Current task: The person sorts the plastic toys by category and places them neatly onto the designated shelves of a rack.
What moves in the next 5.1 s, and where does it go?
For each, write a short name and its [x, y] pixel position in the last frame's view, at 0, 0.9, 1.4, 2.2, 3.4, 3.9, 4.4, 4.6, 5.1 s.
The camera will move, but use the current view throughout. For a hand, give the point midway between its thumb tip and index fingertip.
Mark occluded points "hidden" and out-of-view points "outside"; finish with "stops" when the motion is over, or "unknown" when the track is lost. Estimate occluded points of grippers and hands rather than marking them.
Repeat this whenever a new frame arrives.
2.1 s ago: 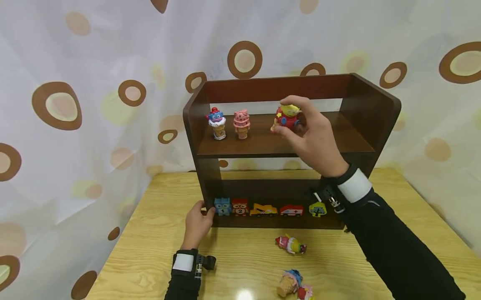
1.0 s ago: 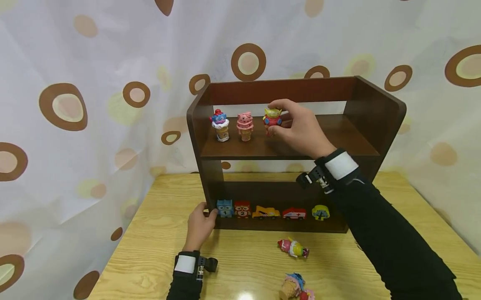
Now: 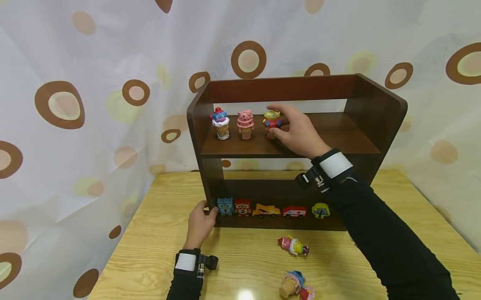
blue Stitch ice cream cone toy: [292, 283] [292, 283] [292, 283] [292, 283] [290, 264] [300, 213] [304, 204] [305, 200] [316, 176]
right hand: [273, 120] [290, 136] [279, 193] [285, 266] [286, 257] [295, 209] unknown

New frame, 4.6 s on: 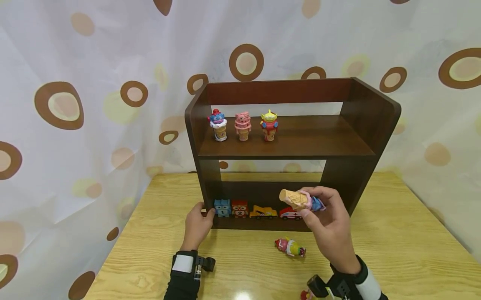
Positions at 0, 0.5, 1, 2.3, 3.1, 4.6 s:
blue Stitch ice cream cone toy: [301, 201] [312, 177] [311, 137] [296, 124] stops
right hand: [308, 198] [319, 170] [310, 132] [299, 120] [317, 117] [281, 234]

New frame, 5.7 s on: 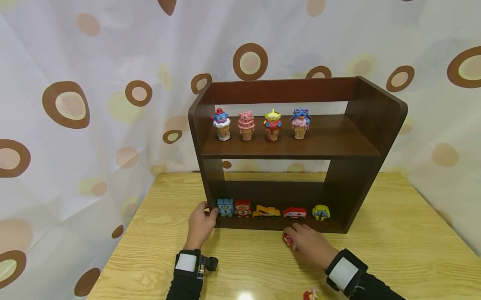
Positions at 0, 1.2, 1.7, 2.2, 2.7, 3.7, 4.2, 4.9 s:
pink bear cupcake toy: [289, 242] [305, 217] [325, 193] [339, 143] [336, 125] [330, 124] stops
right hand: [293, 237] [306, 211] [323, 191] [336, 140] [334, 121] [332, 121] [334, 122] [358, 114]

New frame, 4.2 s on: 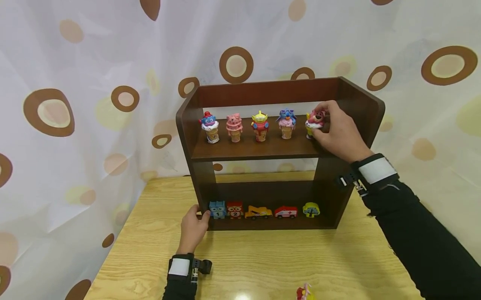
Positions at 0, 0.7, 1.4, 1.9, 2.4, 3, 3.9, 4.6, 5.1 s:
strawberry-topped white and yellow cupcake toy: [304, 292] [304, 292] [304, 292] [304, 292] [304, 292] [300, 296] [301, 294] [315, 235] [330, 215]
right hand: [318, 121] [339, 113] [322, 183] [301, 240] [295, 296] [294, 298] [296, 291] [313, 233] [328, 210]

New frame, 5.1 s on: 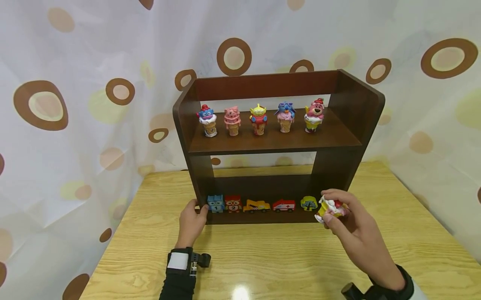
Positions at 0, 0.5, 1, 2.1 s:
strawberry-topped white and yellow cupcake toy: [330, 209] [331, 179] [346, 122] [332, 116]
right hand: [326, 205] [331, 174] [345, 121] [339, 115]

